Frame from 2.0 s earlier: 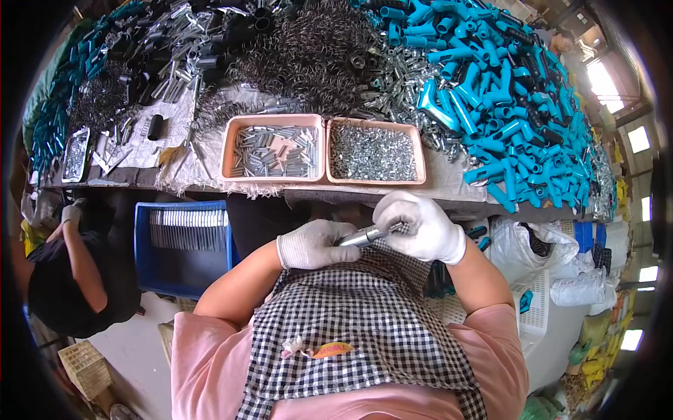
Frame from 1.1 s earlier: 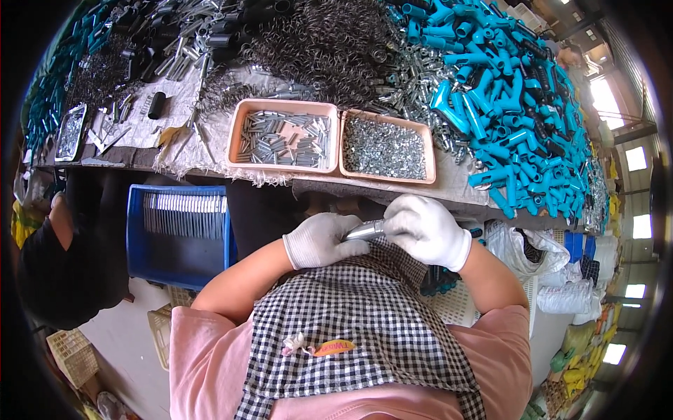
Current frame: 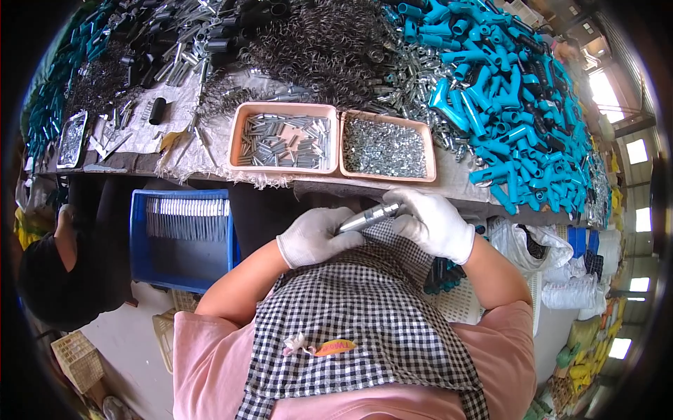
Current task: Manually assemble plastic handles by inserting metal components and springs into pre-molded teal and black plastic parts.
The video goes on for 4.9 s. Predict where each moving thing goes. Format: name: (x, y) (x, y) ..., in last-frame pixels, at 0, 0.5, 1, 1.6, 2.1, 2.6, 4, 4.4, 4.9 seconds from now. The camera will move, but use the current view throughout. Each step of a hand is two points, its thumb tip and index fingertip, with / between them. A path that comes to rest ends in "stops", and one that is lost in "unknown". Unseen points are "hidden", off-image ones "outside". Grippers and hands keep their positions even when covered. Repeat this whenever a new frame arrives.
teal and black handle with metal barrel: (341, 228) (345, 241) (348, 238) (351, 242) (352, 243) (309, 234) (308, 258) (301, 234) (301, 236)
metal nozzle fitting: (387, 210) (388, 233) (394, 230) (394, 232) (400, 232) (383, 231) (375, 246) stops
left hand: (362, 242)/(351, 232) (364, 257)/(356, 243) (367, 256)/(358, 241) (371, 258)/(356, 242) (367, 256)/(354, 240) (352, 249)/(343, 227) (352, 258)/(339, 262) (345, 255)/(332, 235) (348, 256)/(332, 239)
right hand: (387, 226)/(392, 204) (390, 246)/(386, 241) (396, 249)/(394, 241) (388, 252)/(392, 229) (391, 249)/(392, 227) (378, 243)/(380, 230) (379, 255)/(375, 236) (370, 244)/(371, 248) (369, 252)/(378, 244)

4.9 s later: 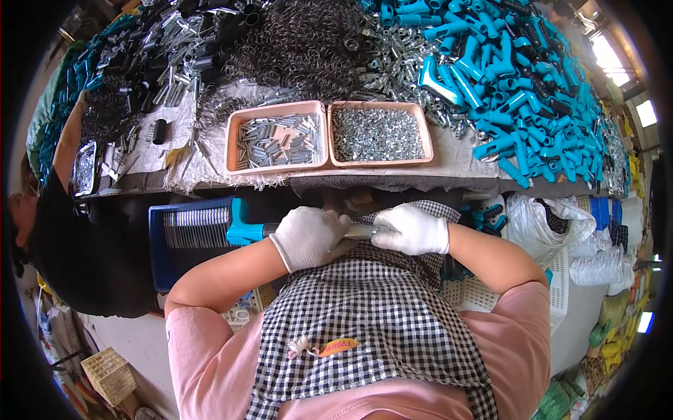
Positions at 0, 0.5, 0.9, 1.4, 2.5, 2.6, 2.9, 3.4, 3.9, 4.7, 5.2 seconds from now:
teal and black handle with metal barrel: (303, 230) (310, 255) (320, 241) (342, 224) (345, 225) (344, 224) (342, 230) (302, 228) (308, 232) (338, 235) (299, 234)
metal nozzle fitting: (380, 231) (374, 240) (379, 220) (381, 219) (435, 137) stops
metal nozzle fitting: hidden hidden hidden hidden hidden hidden hidden (386, 225) (388, 225) (381, 226) (388, 241)
left hand: (351, 245)/(334, 230) (347, 248)/(343, 260) (352, 238)/(348, 247) (357, 237)/(345, 228) (354, 235)/(354, 228) (353, 235)/(354, 228) (360, 238)/(357, 230) (358, 241)/(344, 226) (356, 243)/(341, 230) (354, 246)/(341, 237) (350, 247)/(338, 234)
right hand: (373, 240)/(382, 231) (383, 238)/(376, 226) (395, 224)/(384, 209) (382, 231)/(382, 216) (452, 134)/(463, 127) (455, 135)/(463, 128) (410, 212)/(402, 208) (385, 218)/(373, 216) (382, 236)/(392, 222) (373, 237)/(377, 216) (374, 231)/(391, 254)

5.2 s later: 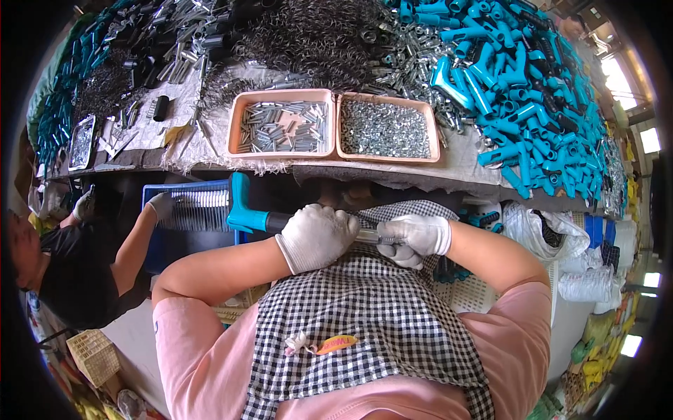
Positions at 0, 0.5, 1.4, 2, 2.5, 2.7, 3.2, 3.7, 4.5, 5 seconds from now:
teal and black handle with metal barrel: (297, 225) (294, 222) (309, 247) (289, 220) (364, 203) (377, 206) (378, 211) (373, 211) (363, 213) (492, 263)
metal nozzle fitting: (387, 238) (383, 231) (379, 228) (369, 214) hidden hidden hidden hidden hidden hidden
left hand: (347, 242)/(336, 228) (348, 240)/(335, 225) (349, 244)/(339, 235) (340, 230)/(328, 215) (337, 192)/(352, 192) (372, 201)/(380, 206) (374, 198)/(381, 202) (357, 215)/(355, 213) (340, 187)/(349, 198) (414, 240)/(417, 236)
right hand: (373, 227)/(389, 252) (371, 227)/(390, 252) (372, 245)/(382, 221) (369, 228)/(373, 221) (401, 227)/(387, 209) (387, 216)/(381, 219) (376, 213)/(373, 215) (338, 197)/(337, 188) (384, 231)/(365, 215) (508, 292)/(509, 267)

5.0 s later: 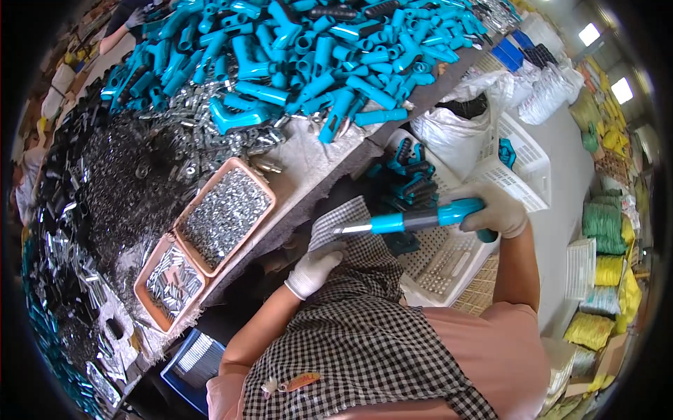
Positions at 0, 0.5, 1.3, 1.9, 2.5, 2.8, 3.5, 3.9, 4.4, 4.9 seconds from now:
teal and black handle with metal barrel: (419, 219) (374, 220) hidden hidden hidden hidden hidden hidden hidden hidden
left hand: (337, 258)/(341, 247) (266, 210)/(261, 195) (268, 211)/(260, 199) (265, 219)/(257, 205) (278, 213)/(260, 200) (287, 208)/(271, 195) (158, 290)/(142, 292) (111, 280)/(104, 284) (111, 261)/(110, 263) (79, 292)/(79, 271)
right hand: (459, 230)/(440, 204) (373, 222)/(372, 218) (389, 172)/(384, 168) (366, 184)/(367, 180) (379, 228)/(367, 217) (382, 236)/(362, 210) (298, 254)/(263, 242) (235, 284)/(229, 274) (251, 271)/(243, 267) (223, 295)/(198, 263)

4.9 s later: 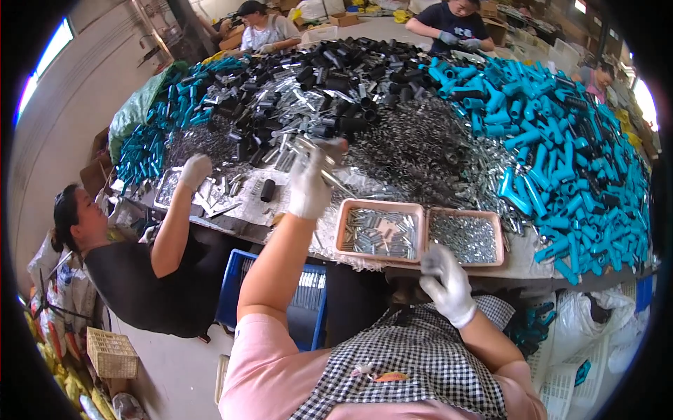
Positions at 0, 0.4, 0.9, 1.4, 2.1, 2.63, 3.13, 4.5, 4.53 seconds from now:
silver metal tube: (313, 149) (420, 244) (434, 278) (469, 311) (489, 263) (484, 266) (478, 267) (478, 220) (479, 220)
metal plunger rod: (330, 177) (419, 271) (445, 297) (464, 296) (489, 294) (484, 295) (479, 298) hidden hidden
left hand: (316, 151)/(323, 142) (411, 238)/(425, 237) (440, 288)/(447, 276) (444, 269)/(454, 222) (427, 229)/(430, 209) (425, 237)/(420, 208) (431, 230)/(419, 216) (452, 231)/(437, 195) (453, 227)/(435, 189)
right hand: (419, 281)/(431, 247) (424, 284)/(421, 271) (442, 306)/(432, 300) (458, 331)/(449, 308) (498, 276)/(478, 272) (491, 277)/(472, 275) (485, 280)/(466, 278) (463, 225)/(470, 221) (462, 226)/(469, 222)

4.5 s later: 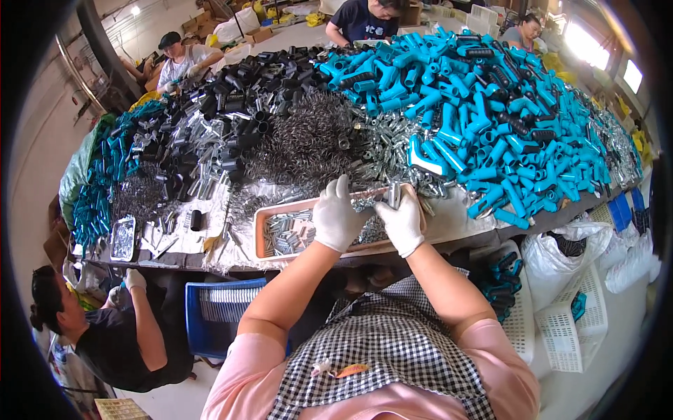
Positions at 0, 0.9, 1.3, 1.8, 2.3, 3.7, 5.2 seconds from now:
silver metal tube: (395, 195) (402, 195) (414, 189) (415, 192) (413, 192) (378, 291) (324, 295)
dark coil spring: hidden (366, 199) (382, 197) (371, 194) (377, 194) (357, 292) (304, 296)
left hand: (370, 208)/(342, 176) (356, 197)/(351, 193) (376, 210)/(362, 184) (356, 199)/(357, 211) (365, 219)/(358, 193) (367, 305)/(359, 295) (278, 286)/(287, 286)
right hand: (378, 205)/(385, 199) (385, 201)/(389, 198) (400, 192)/(399, 191) (395, 198)/(398, 191) (395, 198)/(397, 192) (375, 298)/(364, 274) (327, 309)/(321, 287)

